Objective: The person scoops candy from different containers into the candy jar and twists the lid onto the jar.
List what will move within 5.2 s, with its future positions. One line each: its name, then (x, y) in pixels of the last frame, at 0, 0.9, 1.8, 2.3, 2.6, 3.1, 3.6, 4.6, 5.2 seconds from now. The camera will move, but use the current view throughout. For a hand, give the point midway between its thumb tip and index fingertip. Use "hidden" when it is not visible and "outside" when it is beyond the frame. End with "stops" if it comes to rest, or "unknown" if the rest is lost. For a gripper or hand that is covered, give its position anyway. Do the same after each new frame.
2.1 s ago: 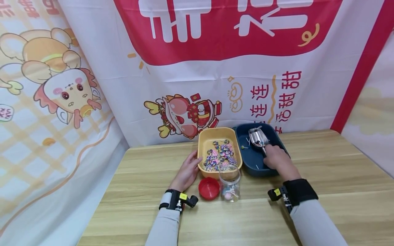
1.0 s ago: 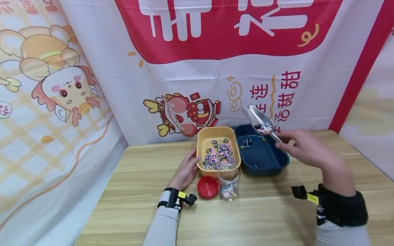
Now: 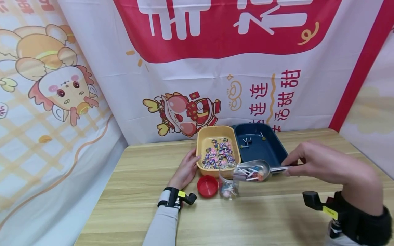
metal scoop: (257, 171) (254, 163) (270, 153) (255, 143) (253, 141) (249, 140) (250, 133) (249, 162) (251, 168)
right hand: (277, 174) (272, 161) (276, 149) (263, 145) (257, 148) (254, 155) (257, 147) (273, 163) (269, 162)

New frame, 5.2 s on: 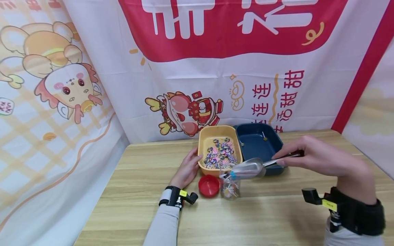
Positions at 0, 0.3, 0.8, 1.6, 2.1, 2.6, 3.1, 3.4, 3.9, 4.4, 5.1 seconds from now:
metal scoop: (252, 169) (255, 167) (279, 141) (264, 138) (255, 140) (254, 133) (256, 141) (255, 162) (257, 168) (266, 160) (258, 151)
right hand: (271, 163) (274, 157) (287, 139) (269, 148) (260, 155) (262, 149) (270, 156) (274, 168) (277, 175) (286, 167) (270, 156)

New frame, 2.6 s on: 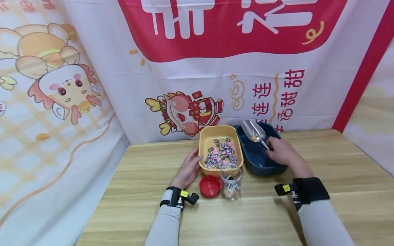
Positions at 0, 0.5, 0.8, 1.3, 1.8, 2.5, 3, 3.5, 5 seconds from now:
metal scoop: (255, 133) (257, 140) (255, 162) (258, 168) (267, 160) (259, 151) (251, 142) (253, 141) (253, 160)
right hand: (263, 149) (271, 155) (275, 168) (278, 174) (287, 167) (270, 155) (258, 153) (259, 154) (275, 158)

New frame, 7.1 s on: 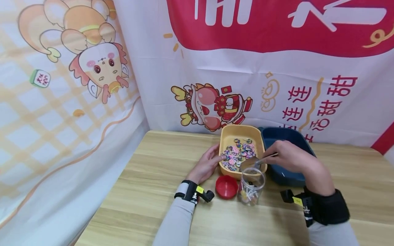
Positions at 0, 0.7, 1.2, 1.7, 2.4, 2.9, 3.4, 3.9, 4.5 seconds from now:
metal scoop: (251, 163) (238, 152) (238, 143) (260, 127) (287, 175) (286, 169) (255, 163) (251, 154) (239, 144)
right hand: (256, 161) (245, 159) (246, 152) (272, 137) (301, 173) (298, 168) (262, 162) (257, 152) (246, 152)

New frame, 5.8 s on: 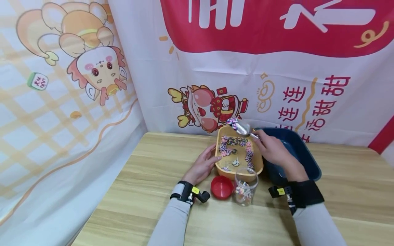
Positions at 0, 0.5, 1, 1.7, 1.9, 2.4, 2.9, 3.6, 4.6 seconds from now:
metal scoop: (243, 130) (266, 116) (281, 164) (281, 170) (273, 163) (243, 157) (234, 144) (234, 144) (235, 138)
right hand: (249, 136) (278, 125) (296, 163) (294, 168) (283, 163) (246, 156) (239, 154) (238, 156) (240, 150)

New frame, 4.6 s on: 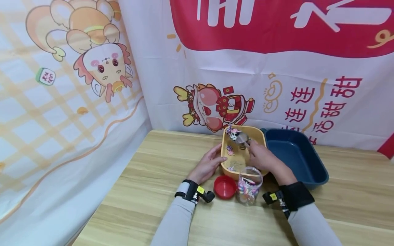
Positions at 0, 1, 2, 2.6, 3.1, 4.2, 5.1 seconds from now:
metal scoop: (241, 138) (266, 118) (288, 177) (292, 174) (262, 164) (253, 149) (242, 143)
right hand: (245, 150) (277, 134) (307, 176) (308, 174) (268, 162) (256, 152) (246, 154)

